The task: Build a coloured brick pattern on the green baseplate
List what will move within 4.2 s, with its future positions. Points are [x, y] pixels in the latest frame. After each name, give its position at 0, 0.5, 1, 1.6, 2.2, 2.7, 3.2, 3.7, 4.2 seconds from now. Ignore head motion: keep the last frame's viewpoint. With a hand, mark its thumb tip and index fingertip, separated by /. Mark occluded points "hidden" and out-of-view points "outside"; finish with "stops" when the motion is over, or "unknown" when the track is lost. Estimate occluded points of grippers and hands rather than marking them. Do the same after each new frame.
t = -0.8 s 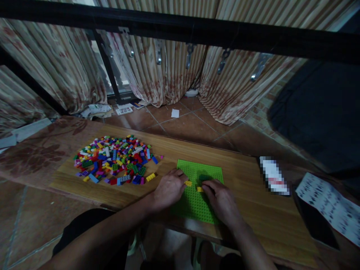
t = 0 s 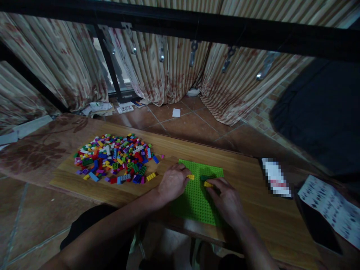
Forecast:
left hand: [188, 178]/[190, 178] [190, 178]/[191, 179] [191, 178]/[192, 179] [191, 175]/[192, 179] [190, 175]/[192, 179] [190, 173]/[192, 176] [190, 176]/[191, 178] [191, 178]/[191, 178] [196, 178]/[197, 178]
right hand: [208, 187]/[205, 184] [210, 185]/[207, 182] [206, 179]/[202, 177] [197, 177]/[194, 177] [199, 178]/[197, 175] [206, 180]/[202, 177] [204, 181]/[200, 178] [204, 181]/[202, 176] [207, 186]/[205, 179]

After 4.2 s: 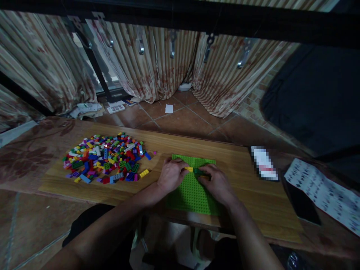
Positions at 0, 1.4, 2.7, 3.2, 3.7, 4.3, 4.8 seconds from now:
right hand: [200, 177]/[198, 171] [195, 168]/[193, 171] [190, 172]/[189, 170] [191, 172]/[189, 170] [192, 173]/[189, 168] [198, 172]/[197, 168] [196, 171]/[195, 170]

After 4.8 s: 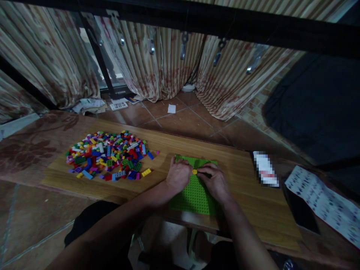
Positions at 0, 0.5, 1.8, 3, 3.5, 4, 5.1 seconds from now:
left hand: [191, 172]/[190, 176] [190, 173]/[191, 176] [182, 172]/[185, 167] [203, 184]/[206, 174] [202, 180]/[206, 176] [200, 176]/[204, 173] [124, 140]/[127, 148]
right hand: [198, 173]/[196, 172] [197, 172]/[195, 171] [211, 179]/[208, 177] [208, 174]/[202, 174] [208, 175]/[204, 173] [212, 175]/[209, 168] [187, 177]/[184, 175]

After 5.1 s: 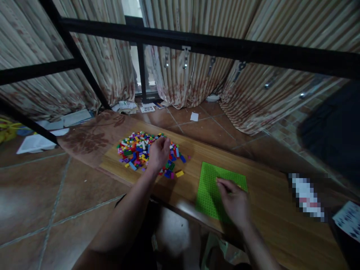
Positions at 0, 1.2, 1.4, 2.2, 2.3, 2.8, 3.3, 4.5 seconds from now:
grey brick: hidden [157, 171] [157, 171] [218, 192] [222, 192] [217, 184] stops
left hand: [170, 141]/[170, 148] [135, 133]/[137, 138] [136, 133]/[139, 138] [190, 160]/[192, 164] [199, 169]/[202, 173] [209, 180]/[212, 180] [214, 185]/[214, 186] [213, 194]/[213, 193]
right hand: [220, 184]/[216, 182] [163, 172]/[162, 166] [159, 174]/[157, 168] [218, 196]/[221, 192] [222, 195]/[224, 191] [216, 187]/[218, 186] [222, 188]/[220, 187] [222, 185]/[221, 191]

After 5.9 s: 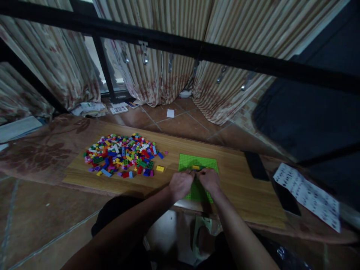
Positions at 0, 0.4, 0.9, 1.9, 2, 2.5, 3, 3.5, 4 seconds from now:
yellow brick: [160, 169] [160, 169] [160, 169] [197, 181] stops
left hand: [187, 183]/[194, 177] [184, 180]/[189, 176] [212, 225]/[199, 219] [184, 182]/[185, 183] [185, 180]/[186, 181] [187, 180]/[188, 180] [190, 187]/[191, 189] [190, 197]/[192, 192] [192, 197]/[195, 187]
right hand: [196, 172]/[196, 176] [208, 170]/[207, 179] [170, 179]/[170, 178] [198, 182]/[199, 183] [197, 181]/[198, 182] [200, 183]/[199, 182] [198, 182]/[198, 187] stops

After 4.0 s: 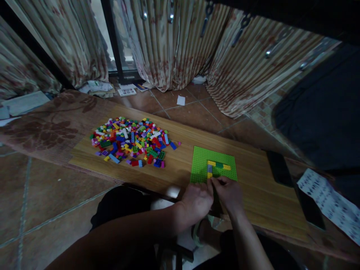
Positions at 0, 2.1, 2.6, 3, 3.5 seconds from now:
red brick: hidden hidden [159, 140] [160, 143] [227, 170]
left hand: [206, 194]/[209, 183] [217, 228]/[216, 217] [214, 222]/[215, 228] unknown
right hand: [213, 178]/[212, 184] [169, 162]/[166, 159] [163, 143]/[162, 141] [157, 144]/[157, 145] [227, 174]/[228, 173]

